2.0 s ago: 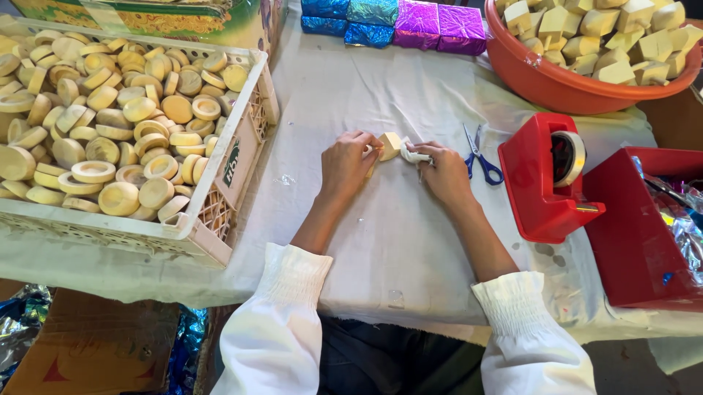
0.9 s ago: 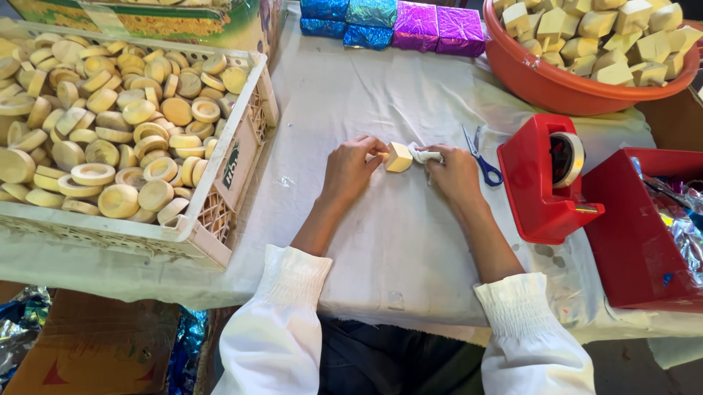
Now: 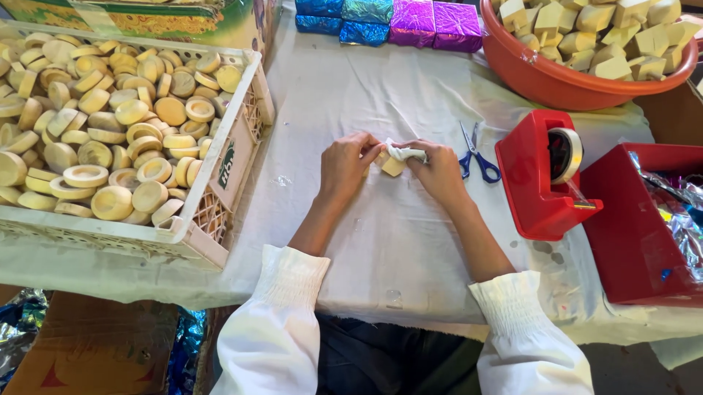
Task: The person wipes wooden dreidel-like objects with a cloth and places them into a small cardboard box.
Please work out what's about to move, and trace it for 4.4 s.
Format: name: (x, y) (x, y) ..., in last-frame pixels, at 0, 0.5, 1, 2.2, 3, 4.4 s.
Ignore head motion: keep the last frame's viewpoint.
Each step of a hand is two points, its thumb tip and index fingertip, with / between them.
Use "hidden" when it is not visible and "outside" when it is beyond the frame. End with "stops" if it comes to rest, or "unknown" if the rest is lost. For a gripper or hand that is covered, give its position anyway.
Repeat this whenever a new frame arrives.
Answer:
white wiping cloth: (408, 153) (429, 136) (414, 145) (411, 153) (516, 88) (492, 99)
left hand: (384, 148)/(377, 149) (390, 155)/(383, 151) (386, 151)/(373, 153) (374, 137)/(359, 156) (378, 136)/(363, 150) (386, 134)/(375, 121)
right hand: (409, 163)/(398, 145) (430, 146)/(421, 130) (418, 157)/(407, 137) (416, 165)/(404, 150) (482, 116)/(521, 98) (486, 96)/(494, 83)

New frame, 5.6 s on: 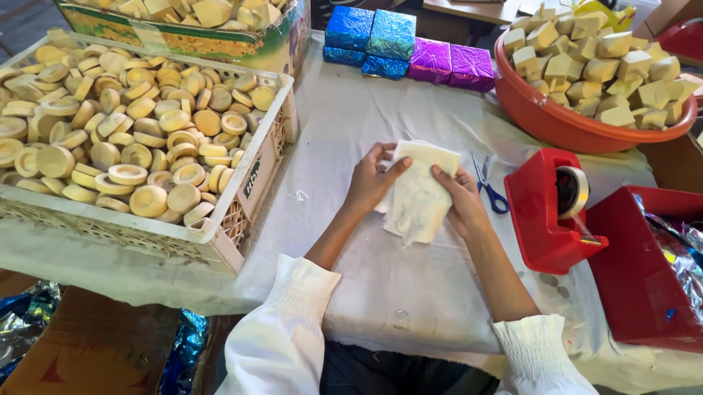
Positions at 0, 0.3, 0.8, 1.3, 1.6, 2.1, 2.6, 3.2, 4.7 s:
white wiping cloth: (420, 191) (441, 179) (447, 182) (448, 182) (446, 187) (444, 188) (446, 192) (459, 176) (430, 198)
round wooden disc: hidden hidden hidden hidden hidden hidden (212, 77) (383, 117) (417, 172)
left hand: (409, 162)/(403, 152) (379, 134)/(371, 126) (228, 121)/(214, 105) (234, 122)/(201, 89) (230, 129)/(198, 103) (200, 112)/(199, 106) (187, 75)/(199, 69) (381, 126)/(381, 108) (422, 184)/(418, 157)
right hand: (436, 168)/(429, 160) (463, 157)/(453, 149) (469, 160)/(463, 153) (470, 161)/(463, 154) (465, 163)/(458, 156) (463, 163)/(454, 156) (465, 166)/(455, 160) (483, 155)/(473, 144) (430, 177)/(428, 161)

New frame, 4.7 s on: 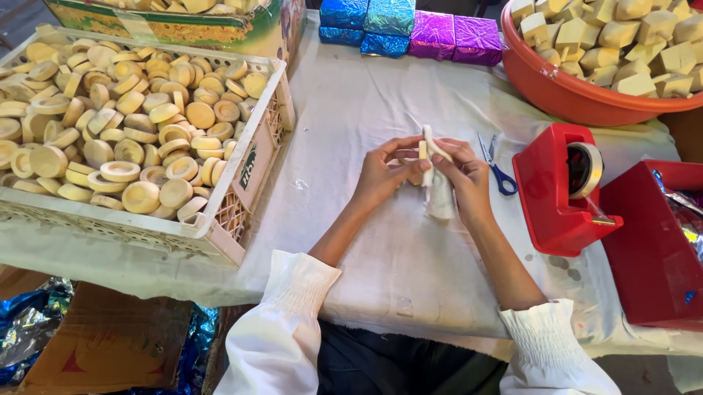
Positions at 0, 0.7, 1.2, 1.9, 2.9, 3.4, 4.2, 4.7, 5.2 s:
white wiping cloth: (437, 181) (445, 195) (455, 176) (451, 201) (427, 189) (436, 199) (437, 186) (439, 194) (441, 184)
left hand: (428, 166)/(424, 139) (428, 165)/(424, 143) (426, 167)/(423, 140) (432, 181)/(433, 149) (413, 145)/(423, 155) (425, 162)/(421, 137) (420, 155)/(423, 144) (428, 170)/(417, 115) (426, 170)/(421, 136)
right hand: (437, 158)/(434, 142) (440, 171)/(434, 162) (454, 158)/(445, 147) (451, 169)/(442, 169) (441, 167)/(431, 148) (435, 173)/(430, 160) (445, 165)/(430, 155) (434, 158)/(432, 144) (437, 156)/(436, 140)

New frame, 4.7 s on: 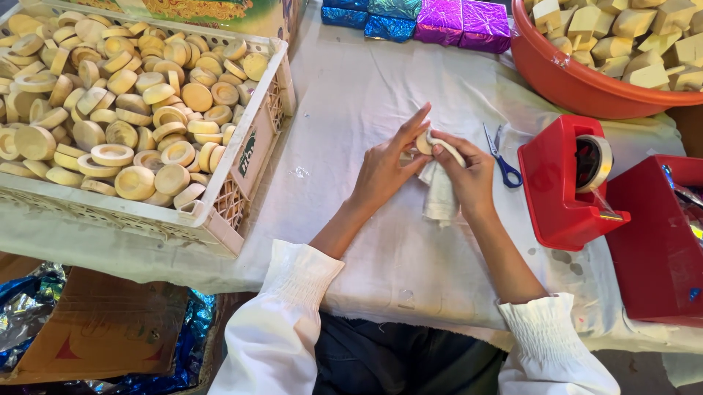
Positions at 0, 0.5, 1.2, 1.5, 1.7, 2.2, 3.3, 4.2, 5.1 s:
white wiping cloth: (440, 184) (443, 174) (439, 187) (440, 182) (437, 190) (429, 180) (435, 170) (430, 174) (435, 205)
round wooden disc: (424, 143) (426, 141) (429, 141) (424, 139) (426, 145) (424, 134) (423, 144) (418, 146) (388, 126)
left hand: (430, 159)/(421, 101) (428, 159)/(423, 124) (432, 157)/(426, 124) (431, 154)/(408, 124) (432, 158)/(412, 127) (425, 146)/(419, 118) (428, 162)/(413, 124) (424, 159)/(420, 128) (427, 169)/(433, 151)
right hand: (437, 147)/(434, 132) (440, 145)/(439, 129) (439, 145)/(439, 143) (451, 137)/(451, 130) (443, 140)/(435, 136) (444, 145)/(438, 129) (441, 156)/(429, 142) (437, 154)/(426, 140) (438, 162)/(434, 155)

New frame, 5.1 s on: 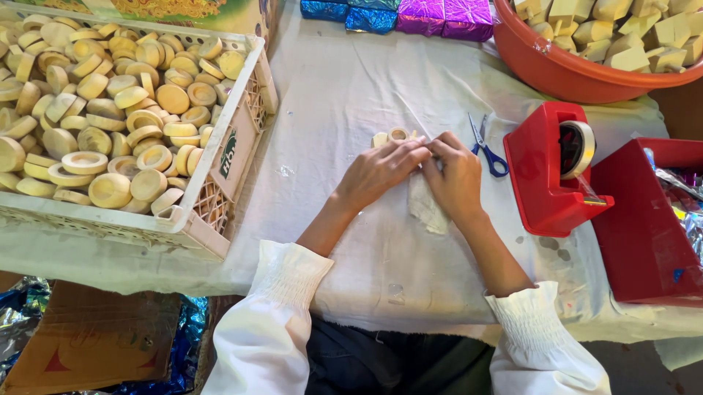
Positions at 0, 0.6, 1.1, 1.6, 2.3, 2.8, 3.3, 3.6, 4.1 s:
white wiping cloth: (426, 200) (454, 164) (445, 166) (427, 183) (425, 179) (425, 182) (412, 144) (415, 167) (436, 190)
round wooden disc: (375, 121) (357, 109) (355, 122) (353, 135) stops
round wooden disc: (398, 135) (398, 135) (398, 137) (412, 141) (410, 141) (402, 142) (397, 143) (408, 142) (417, 148)
left hand: (416, 163)/(422, 145) (366, 115)/(347, 93) (403, 149)/(392, 124) (410, 155)/(414, 125) (407, 141)/(416, 139) (394, 131)/(407, 142) (395, 127)/(400, 152) (402, 132)/(409, 145) (420, 165)/(420, 131)
right hand: (427, 156)/(423, 149) (463, 127)/(463, 124) (451, 128)/(460, 130) (421, 149)/(420, 137) (422, 145)/(423, 130) (418, 155)/(411, 141) (422, 155)/(412, 148) (426, 152)/(417, 140) (437, 157)/(425, 148)

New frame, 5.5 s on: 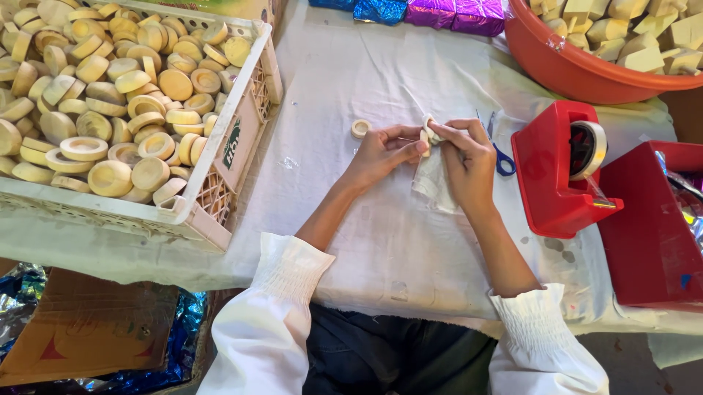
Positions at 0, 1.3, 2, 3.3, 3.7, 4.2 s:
white wiping cloth: (435, 176) (432, 174) (420, 179) (473, 150) (486, 136) (449, 151)
round wooden disc: (424, 142) (419, 135) (413, 136) (394, 113) (358, 128) hidden
left hand: (421, 144)/(426, 132) (428, 153)/(411, 113) (421, 148)/(406, 110) (402, 130)/(396, 87) (356, 133)/(358, 109) (406, 142)/(399, 105)
right hand: (447, 144)/(433, 121) (444, 127)/(436, 121) (430, 133)/(427, 119) (486, 114)/(498, 109) (498, 115)/(508, 102) (467, 125)/(473, 109)

